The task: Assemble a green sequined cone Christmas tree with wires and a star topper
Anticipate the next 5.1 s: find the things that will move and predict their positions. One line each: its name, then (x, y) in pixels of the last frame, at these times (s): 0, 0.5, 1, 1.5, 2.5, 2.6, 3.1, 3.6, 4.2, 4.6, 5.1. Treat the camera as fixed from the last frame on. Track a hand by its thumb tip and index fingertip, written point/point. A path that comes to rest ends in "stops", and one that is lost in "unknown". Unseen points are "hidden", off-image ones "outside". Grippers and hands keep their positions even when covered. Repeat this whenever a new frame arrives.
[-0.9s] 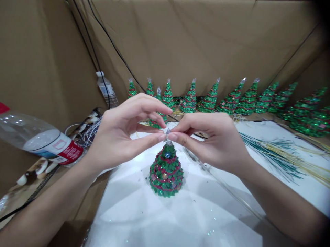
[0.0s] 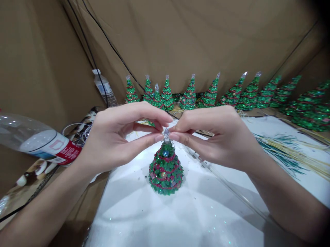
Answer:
green sequined cone tree with red trim: (166, 169) (166, 168) (167, 174) (170, 172) (170, 172) (171, 171) (172, 172) (170, 173) (173, 172) stops
white hot glue gun: (202, 161) (202, 161) (202, 161) (202, 161) (202, 161) (202, 161) (202, 161) (202, 161) (202, 161) (213, 147) (205, 142)
left hand: (166, 139)/(177, 124) (166, 142)/(176, 130) (168, 140)/(175, 132) (174, 141)/(161, 145) (166, 137)/(157, 146) (166, 137)/(158, 145) (166, 137)/(159, 146) (166, 136)/(162, 143) (167, 134)/(166, 139) (167, 135)/(161, 145) (168, 135)/(163, 145)
right hand: (169, 138)/(180, 146) (169, 138)/(183, 148) (170, 138)/(182, 148) (166, 143)/(182, 145) (170, 137)/(182, 145) (170, 137)/(182, 145) (170, 138)/(179, 144) (179, 132)/(175, 134) (225, 156)/(205, 147) (217, 148)/(203, 141) (211, 153)/(201, 136)

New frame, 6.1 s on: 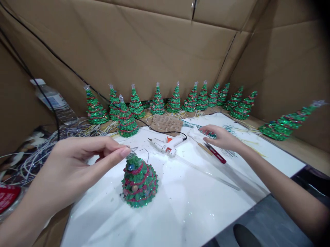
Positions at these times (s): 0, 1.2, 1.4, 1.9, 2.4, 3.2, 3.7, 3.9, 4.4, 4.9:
green sequined cone tree with red trim: (139, 182) (133, 194) (135, 186) (130, 179) (127, 179) (123, 181) (121, 183) stops
small clear star topper: (131, 150) (130, 153) (129, 152) (123, 145) stops
wooden-handled awl: (202, 146) (171, 167) (156, 175) (149, 170) (160, 158) (158, 158) (154, 150) (157, 147) (156, 143) (156, 138)
left hand: (127, 153)/(123, 158) (129, 151)/(127, 160) (128, 151)/(127, 159) (121, 143)/(117, 152) stops
right hand: (203, 138)/(199, 132) (161, 180)/(162, 164) (144, 199)/(146, 163) (140, 183)/(142, 159) (156, 161)/(159, 157) (154, 161)/(158, 157) (156, 151)/(153, 152) (153, 150)/(156, 148) (151, 147)/(155, 144) (148, 144)/(155, 140)

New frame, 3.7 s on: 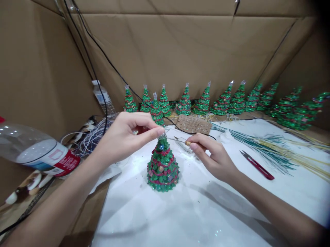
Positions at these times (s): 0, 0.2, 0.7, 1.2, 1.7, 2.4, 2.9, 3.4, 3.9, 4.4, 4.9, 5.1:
wooden-handled awl: (189, 144) (193, 142) (193, 136) (194, 131) (191, 128) (189, 130) (188, 129) (188, 128) (189, 128) (188, 129) stops
right hand: (190, 146)/(187, 146) (188, 144)/(190, 143) (187, 140)/(190, 138) (185, 137)/(191, 134) (183, 136)/(190, 132) (185, 133)/(194, 135) (183, 130)/(198, 134) (183, 131)/(198, 132) (183, 135)/(192, 131) (182, 132)/(198, 135) (181, 133)/(192, 132) (180, 130)/(198, 135)

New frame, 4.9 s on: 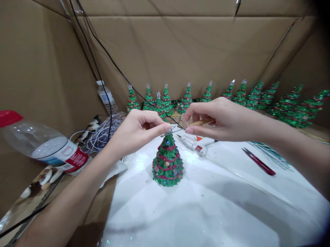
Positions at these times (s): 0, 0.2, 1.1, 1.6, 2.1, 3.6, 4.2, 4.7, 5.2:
wooden-handled awl: (194, 124) (192, 126) (192, 132) (189, 133) (192, 132) (189, 131) (190, 129) (191, 130) (187, 130)
right hand: (187, 129)/(198, 128) (187, 126)/(203, 130) (187, 138)/(192, 134) (188, 133)/(198, 139) (186, 135)/(190, 133) (183, 132)/(192, 136) (183, 133)/(189, 131) (186, 135)/(190, 133) (184, 130)/(191, 133)

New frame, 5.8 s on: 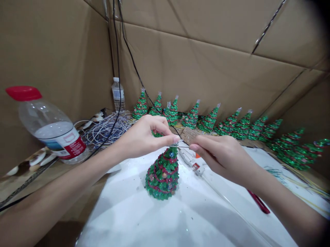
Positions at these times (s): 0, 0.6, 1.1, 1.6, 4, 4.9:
green sequined cone tree with red trim: (163, 176) (162, 175) (162, 175) (162, 175) (181, 178) (172, 177)
wooden-handled awl: (192, 148) (190, 146) (189, 146) (189, 159) (192, 221) (210, 164)
right hand: (191, 148)/(196, 153) (190, 147)/(198, 150) (190, 149)/(197, 151) (192, 161)/(196, 161) (200, 218)/(207, 223) (202, 162)/(205, 166)

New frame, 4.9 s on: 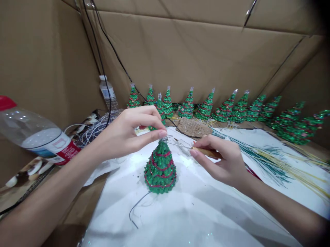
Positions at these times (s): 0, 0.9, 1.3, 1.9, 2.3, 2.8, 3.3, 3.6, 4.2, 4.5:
wooden-handled awl: (201, 151) (193, 142) (192, 139) (190, 142) stops
left hand: (166, 133)/(167, 138) (167, 134)/(165, 138) (167, 135)/(165, 138) (167, 134)/(165, 138) (167, 135)/(165, 138) (168, 136)/(164, 138) (168, 135)/(164, 139) (169, 135)/(162, 139) (167, 135)/(161, 141) (168, 135)/(161, 141)
right hand: (193, 150)/(197, 153) (186, 146)/(191, 144) (186, 143)/(189, 142) (188, 143)/(194, 147) (185, 143)/(190, 150) (185, 145)/(186, 149) (184, 147)/(185, 143) (185, 144)/(186, 150) (185, 143)/(187, 145) (185, 145)/(190, 148)

